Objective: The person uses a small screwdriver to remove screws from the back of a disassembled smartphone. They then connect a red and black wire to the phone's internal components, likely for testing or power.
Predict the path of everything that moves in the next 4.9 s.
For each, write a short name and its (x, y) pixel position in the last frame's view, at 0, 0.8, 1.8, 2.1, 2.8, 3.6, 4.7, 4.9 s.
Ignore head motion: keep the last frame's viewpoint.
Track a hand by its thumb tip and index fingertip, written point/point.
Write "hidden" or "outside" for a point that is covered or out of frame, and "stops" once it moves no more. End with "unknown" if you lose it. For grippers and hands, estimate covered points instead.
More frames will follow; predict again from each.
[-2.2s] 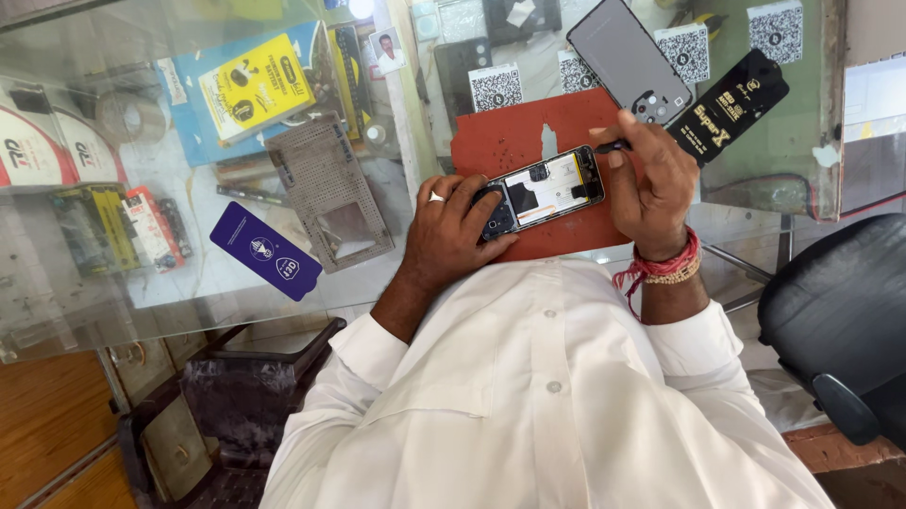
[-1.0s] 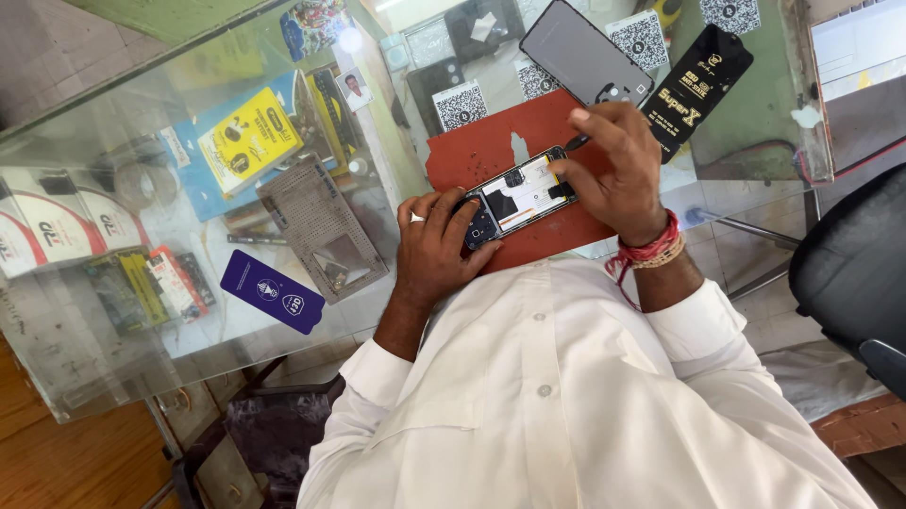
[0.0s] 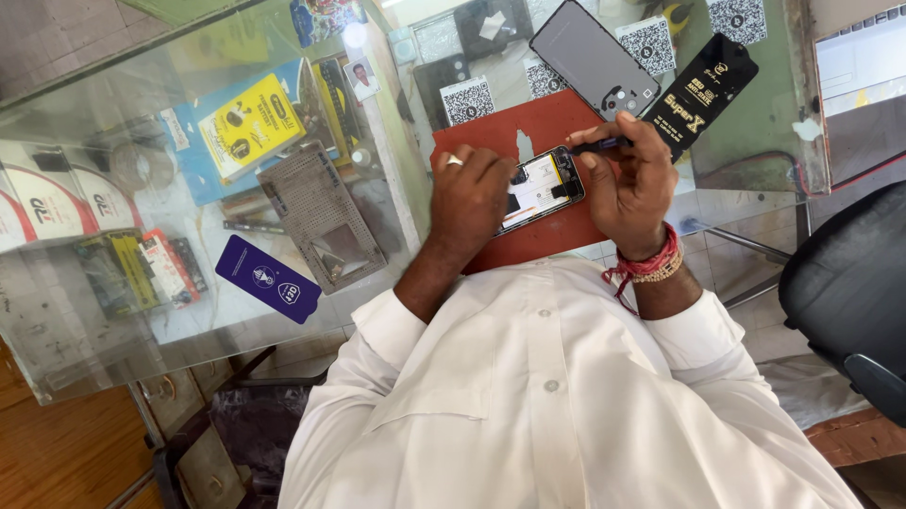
small black and blue screwdriver: (602, 144) hidden (564, 146) (568, 140) (567, 141) (562, 139) (608, 149) (619, 152)
left hand: (511, 171)/(511, 167) (476, 161)/(476, 145) (467, 169)/(463, 153) (436, 153)/(436, 137) (434, 151)/(433, 138) (447, 152)/(443, 140) (570, 174)/(563, 155) (562, 168)/(552, 163)
right hand: (584, 155)/(617, 118) (576, 156)/(579, 137) (573, 139)/(559, 109) (581, 143)/(570, 113) (554, 138)/(566, 109) (574, 143)/(566, 114) (620, 151)/(645, 114) (630, 153)/(666, 116)

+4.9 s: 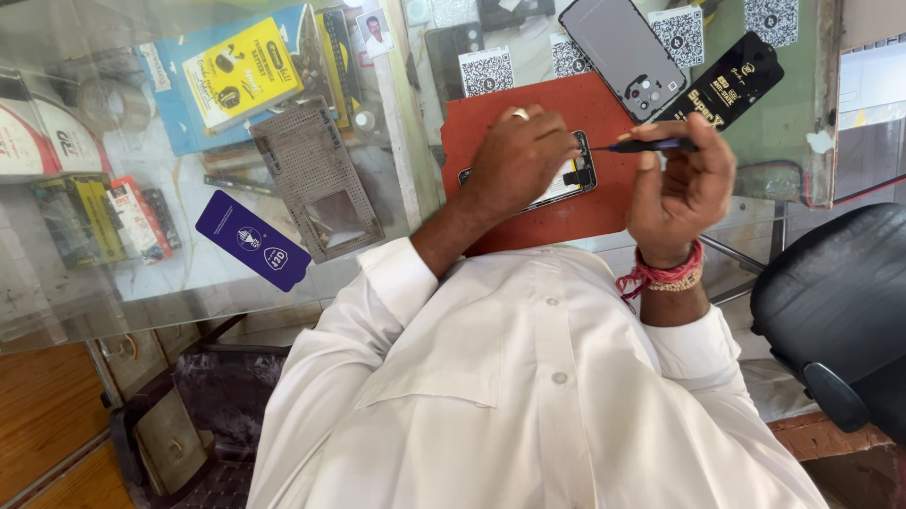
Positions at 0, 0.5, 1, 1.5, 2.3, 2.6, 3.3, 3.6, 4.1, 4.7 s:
small black and blue screwdriver: (644, 146) (630, 155) (620, 162) (612, 166) (615, 153) (613, 156) (606, 166) (611, 157) (607, 162) (628, 152)
left hand: (576, 156)/(567, 150) (490, 126)/(491, 118) (492, 137)/(490, 118) (502, 211)/(493, 187) (503, 209)/(486, 195) (498, 205)/(484, 193) (469, 196)/(473, 183) (473, 198)/(478, 181) (478, 199)/(482, 181) (502, 192)/(497, 183)
right hand: (653, 148)/(702, 113) (627, 157)/(654, 126) (615, 159)/(639, 134) (589, 173)/(616, 139) (607, 165)/(629, 121) (604, 161)/(623, 123) (602, 158)/(620, 130) (603, 153)/(618, 123) (583, 171)/(623, 128) (623, 153)/(658, 118)

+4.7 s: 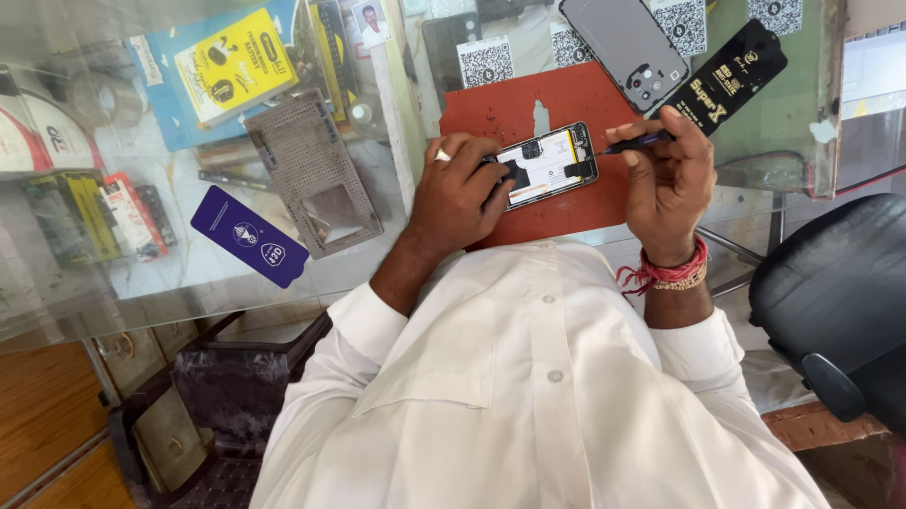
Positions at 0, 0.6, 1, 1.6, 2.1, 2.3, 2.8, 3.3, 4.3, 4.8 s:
small black and blue screwdriver: (636, 141) (656, 152) (651, 177) (621, 183) (620, 172) (618, 172) (619, 176) (628, 175) stops
left hand: (506, 184)/(502, 174) (576, 164)/(567, 160) (494, 131)/(502, 118) (502, 145)/(508, 130) (479, 124)/(485, 103) (479, 124)/(485, 102) (479, 120)/(486, 98) (484, 122)/(492, 104) (509, 148)/(514, 133) (550, 202)/(551, 185)
right hand: (630, 144)/(666, 106) (648, 160)/(707, 129) (637, 176)/(686, 143) (594, 195)/(636, 172) (620, 173)/(631, 147) (611, 163)/(631, 140) (600, 182)/(634, 150) (612, 175)/(643, 145) (621, 167)/(642, 140) (601, 178)/(653, 147)

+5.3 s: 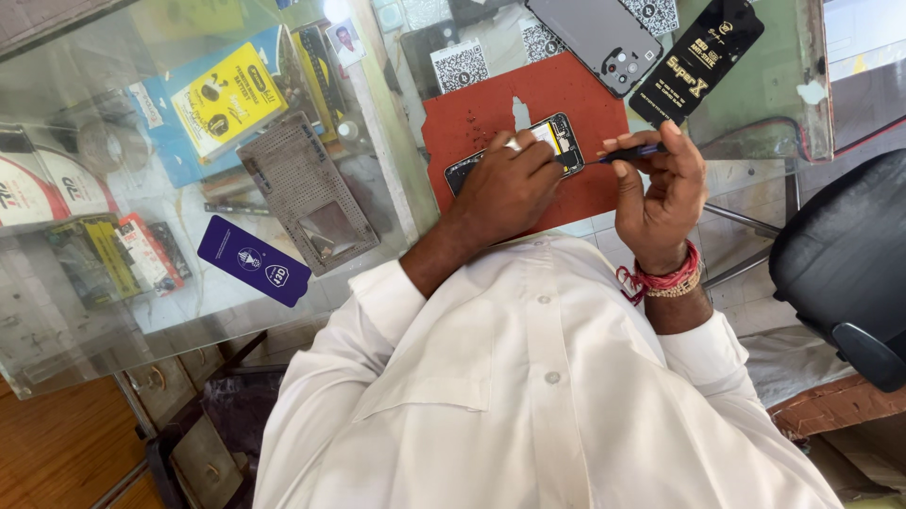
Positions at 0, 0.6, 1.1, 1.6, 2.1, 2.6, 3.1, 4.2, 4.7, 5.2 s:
small black and blue screwdriver: (633, 151) (673, 154) (653, 159) (614, 167) (595, 175) (586, 174) (587, 170) (584, 161) (581, 168) (580, 169)
left hand: (560, 185)/(555, 177) (584, 170)/(578, 167) (552, 152)/(553, 142) (473, 126)/(478, 113) (474, 131)/(480, 110) (544, 194)/(536, 183) (525, 184)/(517, 174) (453, 195)/(447, 184) stops
right hand: (620, 161)/(668, 124) (651, 162)/(716, 130) (636, 164)/(703, 128) (600, 169)/(633, 143) (574, 180)/(606, 158) (578, 175)/(593, 156) (568, 186)/(587, 148) (588, 172)/(593, 145) (586, 168)/(583, 144) (566, 165)/(579, 139)

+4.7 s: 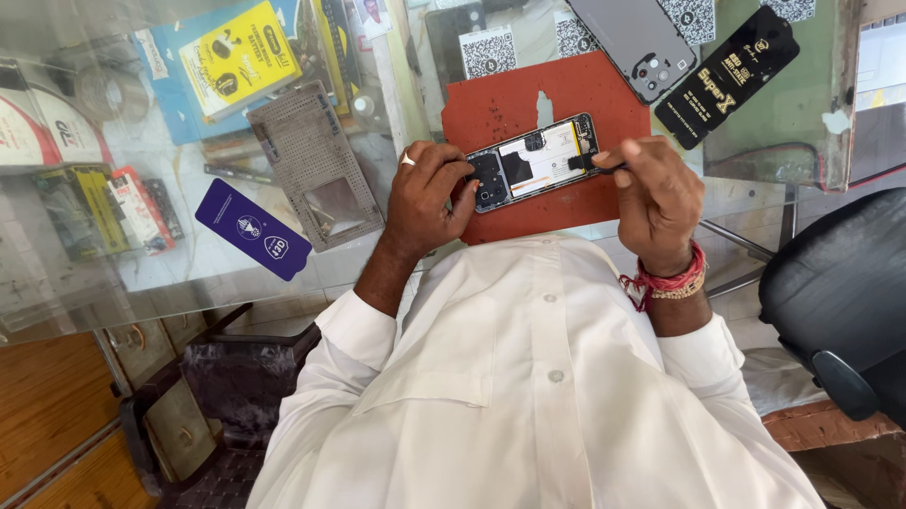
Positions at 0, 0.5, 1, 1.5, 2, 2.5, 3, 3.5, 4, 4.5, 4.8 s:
small black and blue screwdriver: (612, 168) (615, 170) (626, 167) (663, 173) (624, 184) (616, 189) (615, 170) (611, 121) (582, 124) stops
left hand: (471, 183)/(466, 172) (469, 185)/(466, 173) (491, 184)/(485, 174) (573, 179)/(574, 171) (545, 182)/(538, 179) (556, 192)/(553, 181) (509, 165)/(507, 160) (470, 147)/(476, 132) (482, 234)/(478, 156) (480, 222)/(479, 154) (477, 212)/(466, 141)
right hand: (615, 168)/(618, 144) (594, 164)/(615, 138) (611, 169)/(639, 134) (629, 170)/(641, 141) (592, 186)/(603, 180) (575, 187)/(585, 172) (583, 160)/(589, 151) (626, 122)/(623, 97) (563, 166)/(584, 135) (564, 206)/(553, 123) (565, 203)/(562, 130)

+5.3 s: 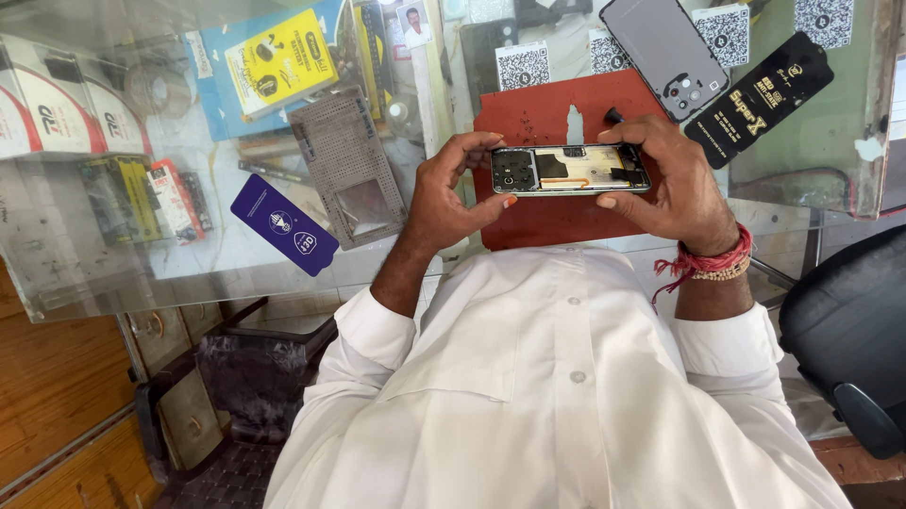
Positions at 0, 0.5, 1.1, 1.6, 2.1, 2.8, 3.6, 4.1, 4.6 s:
opened smartphone with exposed internals: (569, 168) (548, 170) (531, 172) (538, 191) (540, 195) (567, 174) (554, 176) (601, 197) (742, 231)
left hand: (509, 197)/(495, 138) (471, 188)/(476, 105) (441, 116)/(505, 102) (456, 153)/(512, 153) (463, 148)/(517, 152) (552, 153)/(530, 102) (589, 160)/(560, 99) (646, 187)/(620, 120) (803, 224)/(762, 151)
right hand: (594, 200)/(608, 134) (569, 213)/(608, 135) (528, 238)/(551, 194) (564, 215)/(582, 198) (562, 219)/(583, 204) (567, 201)/(588, 187) outside outside/(904, 121) (888, 169)/(883, 164)

